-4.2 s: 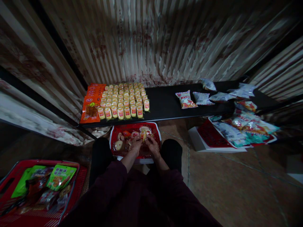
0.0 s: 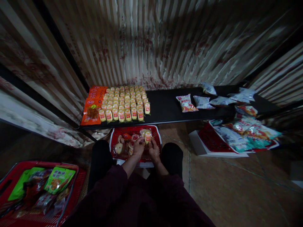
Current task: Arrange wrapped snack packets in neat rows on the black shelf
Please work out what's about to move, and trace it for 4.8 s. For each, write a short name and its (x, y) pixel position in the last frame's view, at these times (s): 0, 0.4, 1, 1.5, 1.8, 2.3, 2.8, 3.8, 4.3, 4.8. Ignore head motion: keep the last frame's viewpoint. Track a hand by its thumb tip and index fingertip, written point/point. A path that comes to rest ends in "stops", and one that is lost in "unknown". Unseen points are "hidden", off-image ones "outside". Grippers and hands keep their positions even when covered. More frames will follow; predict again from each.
small yellow wrapped cake with red label: (148, 137) (151, 136) (154, 130) (154, 124) (154, 121) (153, 117) (153, 113) (149, 112) (149, 112) (148, 109)
left hand: (145, 143)/(146, 139) (145, 142)/(148, 136) (150, 137)/(152, 131) (150, 136)/(153, 128) (150, 134)/(153, 126) (150, 129)/(153, 121) (151, 126)/(153, 118) (150, 124)/(153, 116) (150, 124)/(152, 115) (150, 121)/(151, 113)
right hand: (150, 142)/(149, 138) (152, 141)/(152, 137) (156, 136)/(155, 132) (156, 130)/(155, 127) (156, 127)/(154, 124) (155, 122)/(154, 120) (154, 119)/(153, 117) (152, 117)/(151, 115) (153, 113)/(153, 112) (150, 109)/(148, 107)

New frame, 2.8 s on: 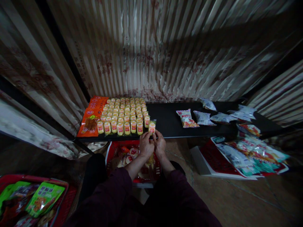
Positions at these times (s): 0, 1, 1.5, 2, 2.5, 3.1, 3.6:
small yellow wrapped cake with red label: (152, 127) (148, 126) stops
left hand: (150, 141)/(152, 133) (149, 139)/(153, 131) (149, 139)/(151, 130) (149, 136)/(151, 127) (148, 136)/(149, 127) (149, 136)/(145, 125) (149, 136)/(148, 126)
right hand: (154, 134)/(152, 131) (151, 131)/(150, 129) (152, 128)/(152, 126) (149, 123)/(148, 120) stops

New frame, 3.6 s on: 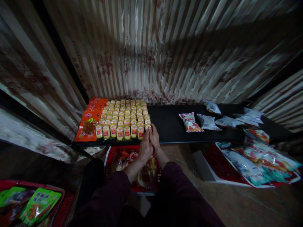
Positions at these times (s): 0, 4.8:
left hand: (151, 141)/(149, 131) (138, 169)/(139, 165)
right hand: (150, 127)/(151, 124) (146, 161)/(144, 162)

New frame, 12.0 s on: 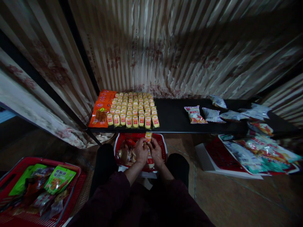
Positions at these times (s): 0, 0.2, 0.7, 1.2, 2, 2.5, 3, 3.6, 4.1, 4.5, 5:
small yellow wrapped cake with red label: (148, 137) (148, 136) (147, 135) (153, 132) (127, 124) (122, 121) (123, 120) stops
left hand: (145, 146)/(147, 141) (145, 145)/(147, 140) (144, 144)/(147, 138) (150, 141)/(153, 135) (127, 132)/(126, 124) (120, 128)/(121, 121) (121, 128)/(123, 122) (124, 127)/(123, 120) (125, 126)/(123, 120) (125, 125)/(122, 118) (124, 125)/(120, 118)
right hand: (148, 141)/(148, 137) (148, 141)/(148, 136) (147, 140)/(148, 135) (154, 137)/(154, 133) (129, 129)/(130, 124) (125, 128)/(123, 124) (127, 130)/(123, 124) (148, 126)/(147, 119) (153, 120)/(157, 114) (154, 118)/(158, 113) (154, 118)/(160, 113)

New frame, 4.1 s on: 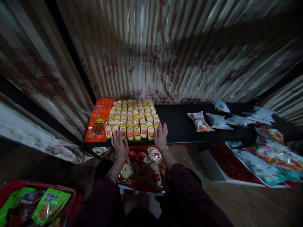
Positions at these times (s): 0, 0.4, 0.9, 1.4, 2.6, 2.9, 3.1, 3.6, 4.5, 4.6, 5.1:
left hand: (125, 139)/(123, 132) (125, 138)/(121, 130) (125, 138)/(120, 130) (127, 137)/(122, 130) (129, 131)/(120, 124) (129, 131)/(121, 123) (129, 131)/(121, 123) (129, 130)/(121, 122) (129, 136)/(127, 128) (133, 141)/(134, 132) (139, 140)/(139, 131)
right hand: (156, 130)/(159, 123) (157, 128)/(160, 122) (157, 129)/(162, 122) (151, 131)/(156, 123) (147, 128)/(155, 119) (147, 127)/(154, 119) (147, 127)/(154, 119) (147, 127)/(153, 119) (152, 131)/(156, 122) stops

